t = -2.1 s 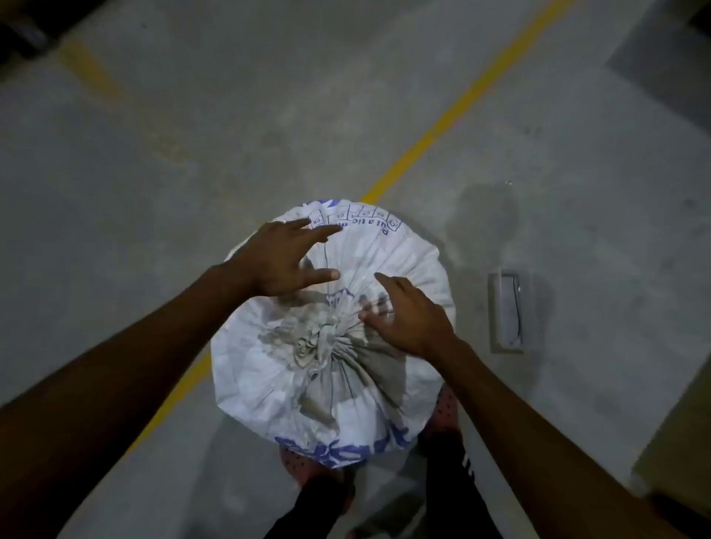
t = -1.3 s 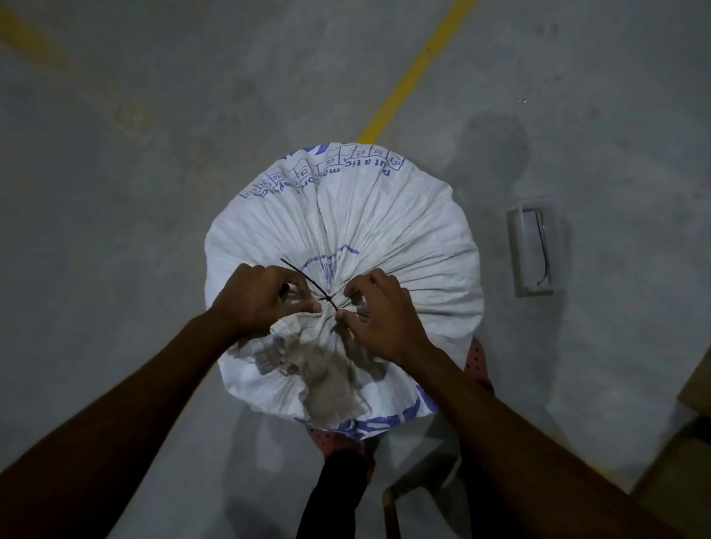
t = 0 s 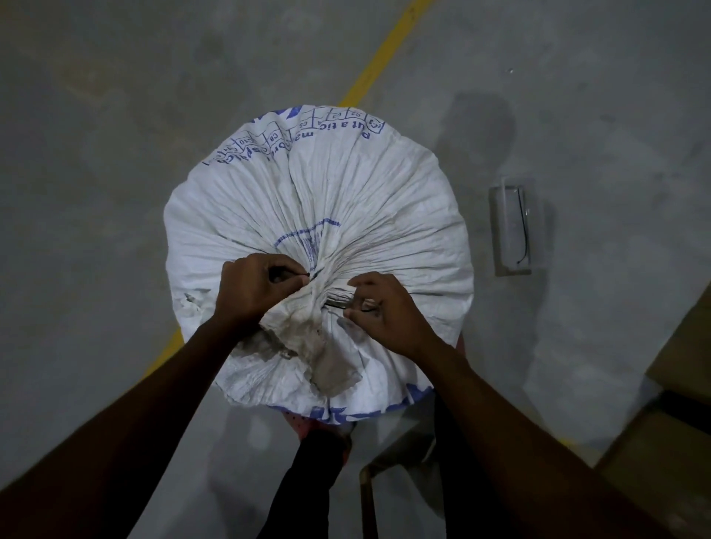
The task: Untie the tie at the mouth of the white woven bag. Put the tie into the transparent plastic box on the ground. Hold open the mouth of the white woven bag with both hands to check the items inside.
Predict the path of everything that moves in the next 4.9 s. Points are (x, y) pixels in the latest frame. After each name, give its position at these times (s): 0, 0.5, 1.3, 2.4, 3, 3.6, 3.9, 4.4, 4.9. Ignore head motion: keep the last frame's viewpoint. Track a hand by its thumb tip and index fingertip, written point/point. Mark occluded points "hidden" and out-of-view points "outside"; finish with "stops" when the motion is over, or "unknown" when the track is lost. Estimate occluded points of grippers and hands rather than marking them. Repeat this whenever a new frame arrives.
white woven bag: (318, 264) (289, 245) stops
thin black tie: (314, 275) (332, 223) (400, 206) (540, 238) (513, 249) (573, 228) (640, 204) hidden hidden
left hand: (310, 277)/(304, 276) (338, 199)/(336, 205) (360, 172)/(357, 179) (531, 216)/(525, 216) (511, 227)/(506, 222) (553, 165)/(572, 94) (558, 82)/outside (328, 175)/outside (239, 303)/(168, 176)
right hand: (349, 312)/(359, 311) (342, 261)/(344, 256) (432, 217)/(428, 220) (553, 223)/(554, 222) (524, 243)/(525, 241) (583, 184)/(612, 127) (611, 108)/outside (413, 191)/(394, 16) (304, 347)/(240, 209)

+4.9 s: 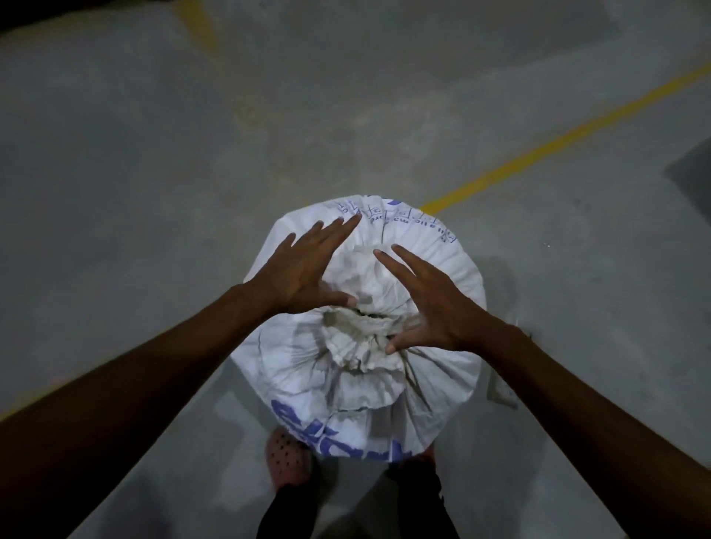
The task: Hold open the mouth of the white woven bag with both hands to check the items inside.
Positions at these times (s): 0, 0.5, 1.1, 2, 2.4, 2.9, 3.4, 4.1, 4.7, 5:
left hand: (363, 302)/(354, 215) (335, 329)/(315, 256) (324, 337)/(324, 288) (354, 355)/(357, 307) (375, 356)/(369, 313) (391, 353)/(372, 352) (397, 379)/(379, 369) (379, 382)/(370, 344) (365, 392)/(368, 370) (352, 382)/(366, 355)
right hand: (381, 349)/(381, 250) (356, 368)/(347, 291) (360, 356)/(358, 328) (390, 355)/(404, 330) (395, 350)/(422, 329) (410, 332)/(419, 323) (423, 342)/(390, 315) (427, 353)/(420, 343) (405, 372)/(402, 356) (413, 384)/(419, 369)

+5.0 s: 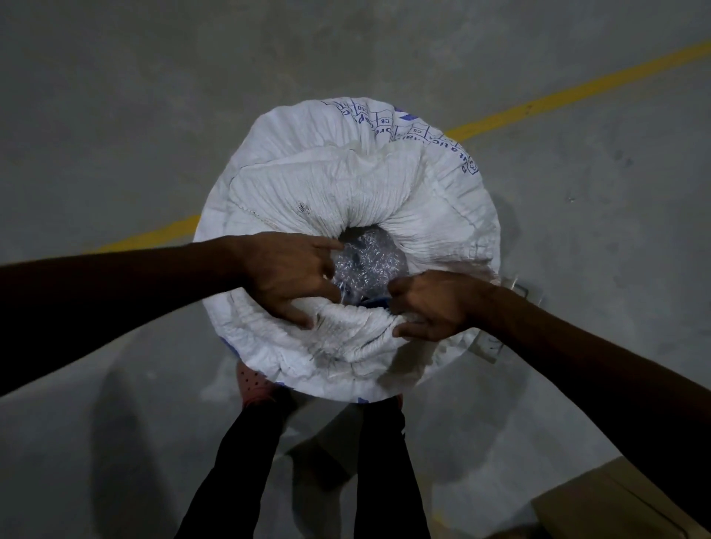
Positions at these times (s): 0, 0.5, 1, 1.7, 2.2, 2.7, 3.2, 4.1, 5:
white woven bag: (349, 251) (348, 250) (341, 254) (350, 262) (352, 259) (351, 254) (347, 248) (361, 222) (368, 205)
left hand: (321, 319)/(342, 291) (304, 327)/(315, 302) (301, 336)/(286, 329) (307, 376)/(286, 379) (306, 402)/(311, 394) (329, 390)/(326, 369) (354, 256)/(367, 224) (323, 162)/(304, 113) (367, 99)/(341, 59)
right hand: (391, 330)/(402, 314) (383, 333)/(368, 300) (393, 358)/(386, 349) (419, 402)/(412, 399) (396, 398)/(390, 385) (370, 388)/(364, 363) (372, 285)/(369, 252) (453, 190)/(454, 182) (446, 146)/(460, 125)

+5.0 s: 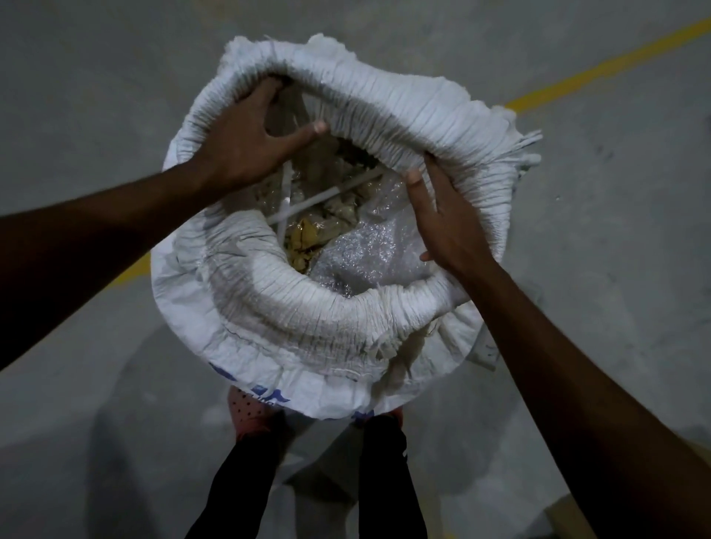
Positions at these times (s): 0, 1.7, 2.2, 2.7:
white woven bag: (339, 231) (322, 272) (321, 274) (319, 277)
right hand: (413, 166)/(429, 141) (398, 437)/(422, 400) unknown

